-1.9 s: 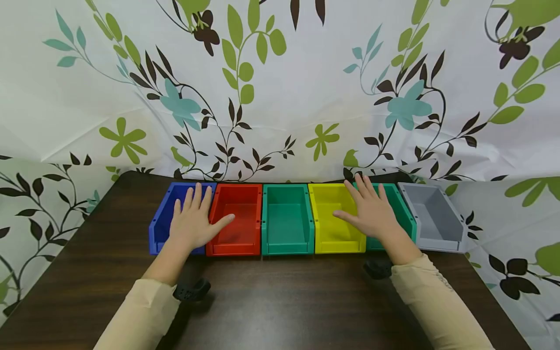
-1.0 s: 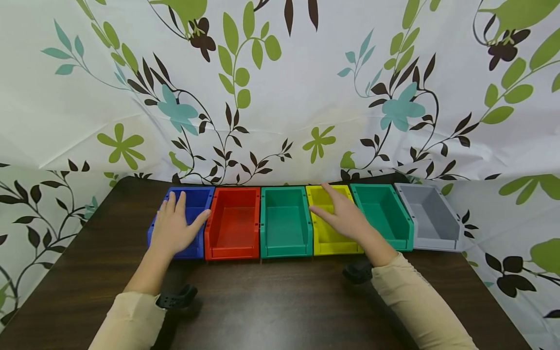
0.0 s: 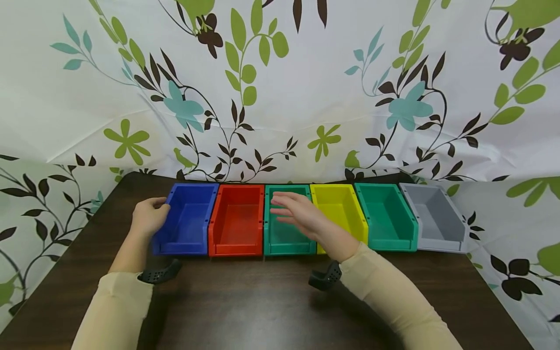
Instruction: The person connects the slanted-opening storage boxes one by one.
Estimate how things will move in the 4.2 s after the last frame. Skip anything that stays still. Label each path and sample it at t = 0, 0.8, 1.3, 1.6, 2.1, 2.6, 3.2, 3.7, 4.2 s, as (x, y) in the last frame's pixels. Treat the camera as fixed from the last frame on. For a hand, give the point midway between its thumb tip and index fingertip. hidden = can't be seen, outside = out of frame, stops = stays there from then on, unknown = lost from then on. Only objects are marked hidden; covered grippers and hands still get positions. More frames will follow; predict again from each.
red storage box: (237, 220) (230, 220) (229, 220) (230, 219) (231, 218) (233, 210) stops
right hand: (270, 197) (255, 198) (249, 206) (249, 207) (251, 202) (255, 199) (255, 200) (254, 199) (252, 195)

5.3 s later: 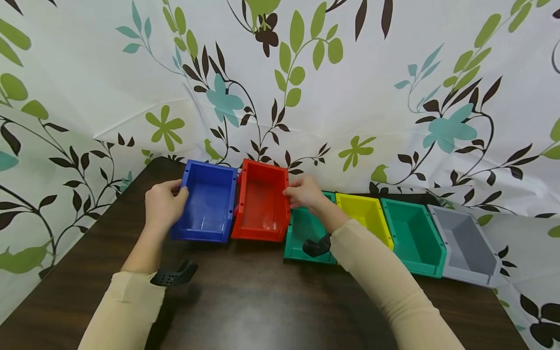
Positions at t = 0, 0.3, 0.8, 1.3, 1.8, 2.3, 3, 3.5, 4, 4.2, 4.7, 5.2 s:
red storage box: (262, 201) (262, 204) (256, 204) (256, 205) (256, 205) (256, 208) (255, 213) stops
left hand: (175, 184) (179, 191) (184, 192) stops
right hand: (281, 190) (280, 191) (265, 186) (229, 192) (228, 193) (228, 196) (228, 201) (227, 203) (229, 204) (230, 204) (242, 210) (288, 214)

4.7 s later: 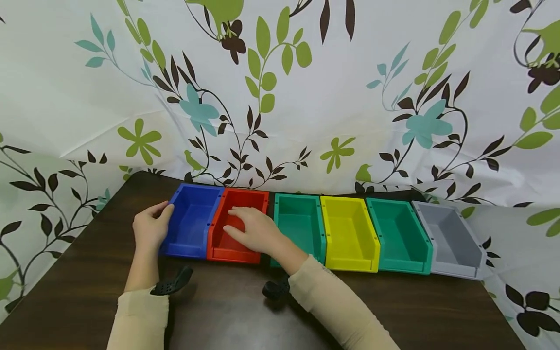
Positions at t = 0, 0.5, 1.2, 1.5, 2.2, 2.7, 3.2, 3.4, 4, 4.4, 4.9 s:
blue storage box: (191, 221) (189, 221) (189, 221) (186, 220) (179, 220) (178, 220) (181, 221) (183, 221) (186, 221) stops
green storage box: (298, 229) (298, 229) (298, 229) (289, 231) (282, 229) (283, 228) (291, 218) stops
left hand: (161, 203) (167, 199) (211, 211) (209, 211) (201, 210) (200, 210) (204, 210) (205, 211) (210, 211) stops
right hand: (222, 220) (270, 221) (315, 197) (311, 198) (301, 215) (305, 217) (312, 210) (312, 209) (316, 209) stops

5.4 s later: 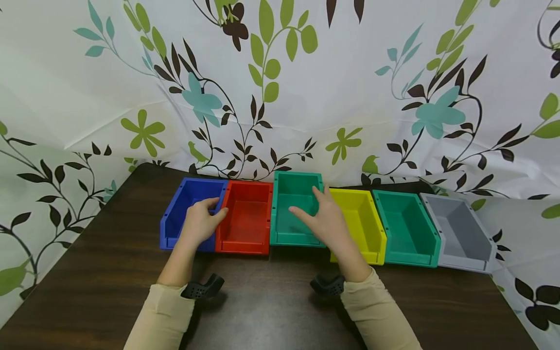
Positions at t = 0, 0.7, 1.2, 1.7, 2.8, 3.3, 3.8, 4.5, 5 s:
right hand: (300, 198) (271, 216) (267, 218) stops

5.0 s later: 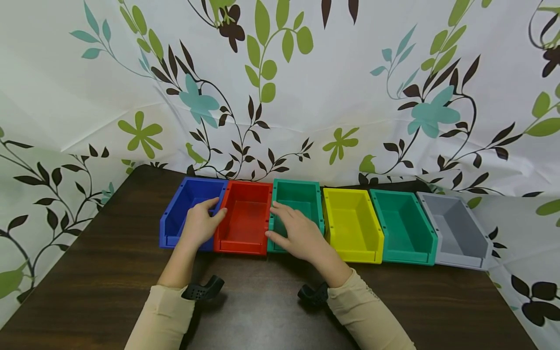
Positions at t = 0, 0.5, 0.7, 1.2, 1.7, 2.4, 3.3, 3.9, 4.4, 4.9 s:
blue storage box: (193, 214) (193, 214) (193, 214) (193, 214) (193, 215) (193, 215) (193, 215) (192, 210) (190, 204) (180, 204)
red storage box: (243, 218) (244, 218) (244, 218) (244, 218) (245, 219) (245, 219) (245, 219) (241, 216) (236, 211) (226, 209)
green storage box: (297, 216) (296, 218) (295, 218) (295, 220) (296, 222) (295, 222) (295, 222) (292, 222) (285, 221) (276, 216)
yellow storage box: (353, 226) (353, 226) (353, 226) (353, 226) (353, 226) (353, 226) (352, 226) (351, 226) (347, 225) (330, 224)
left hand: (216, 204) (216, 205) (216, 205) (216, 205) (215, 204) (234, 205) (268, 220) (264, 218) (256, 216) (245, 212)
right hand: (264, 223) (264, 225) (264, 225) (264, 227) (265, 228) (280, 220) (339, 207) (358, 204) (353, 204) (346, 203)

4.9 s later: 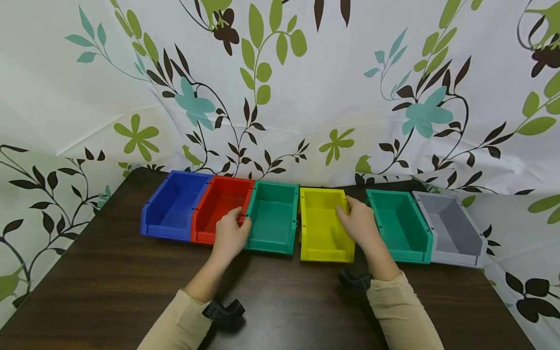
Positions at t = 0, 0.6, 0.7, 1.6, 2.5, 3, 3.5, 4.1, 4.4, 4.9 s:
yellow storage box: (326, 225) (326, 222) (327, 219) (332, 212) stops
right hand: (342, 203) (346, 207) (348, 204) (355, 197) (347, 195) (344, 195) (319, 204) (307, 215) stops

